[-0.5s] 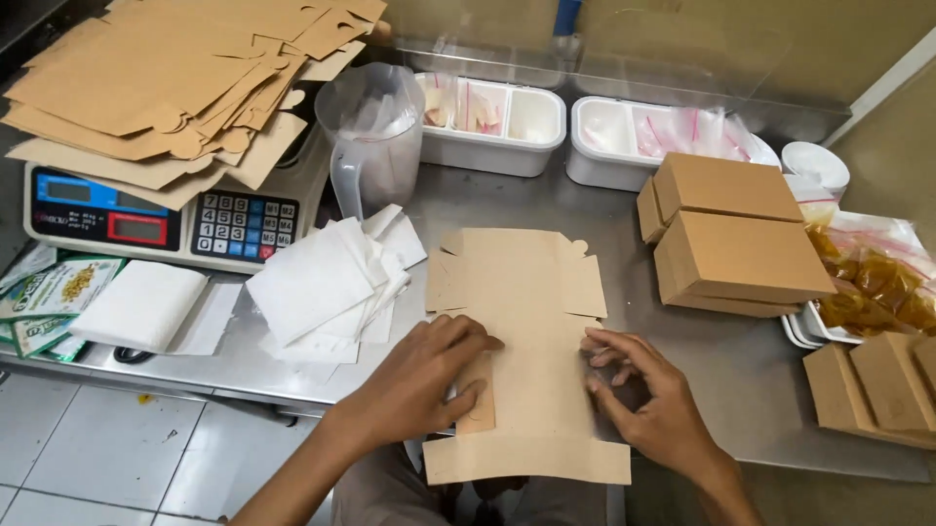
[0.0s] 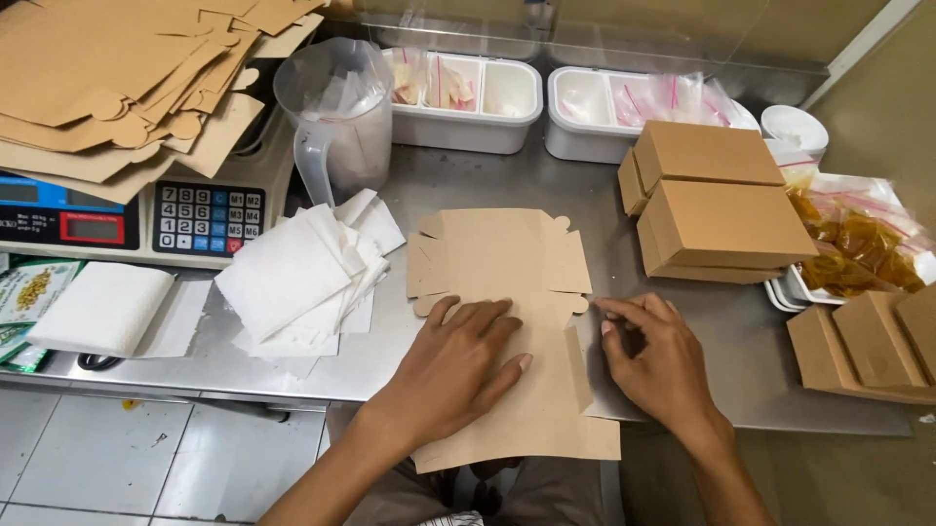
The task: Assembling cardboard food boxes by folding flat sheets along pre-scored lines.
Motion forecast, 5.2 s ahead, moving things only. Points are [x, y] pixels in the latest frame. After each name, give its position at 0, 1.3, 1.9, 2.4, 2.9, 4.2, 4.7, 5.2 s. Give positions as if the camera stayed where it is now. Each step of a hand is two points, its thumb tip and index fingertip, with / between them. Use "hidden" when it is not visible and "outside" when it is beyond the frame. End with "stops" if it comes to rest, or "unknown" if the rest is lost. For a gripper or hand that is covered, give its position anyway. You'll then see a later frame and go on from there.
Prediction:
flat brown cardboard box blank: [507, 336] [484, 325] [488, 326] [489, 338] [490, 326] [538, 323] stops
left hand: [524, 360]/[513, 332] [526, 366]/[529, 316] [528, 369]/[528, 316] [462, 322]/[451, 277] [457, 324]/[444, 283] [482, 307]/[479, 276] [483, 323]/[477, 277] [480, 320]/[479, 276]
right hand: [610, 328]/[595, 302] [542, 311]/[530, 269] [545, 320]/[530, 273] [549, 302]/[526, 275] [535, 263]/[497, 254] [501, 300]/[481, 252] stops

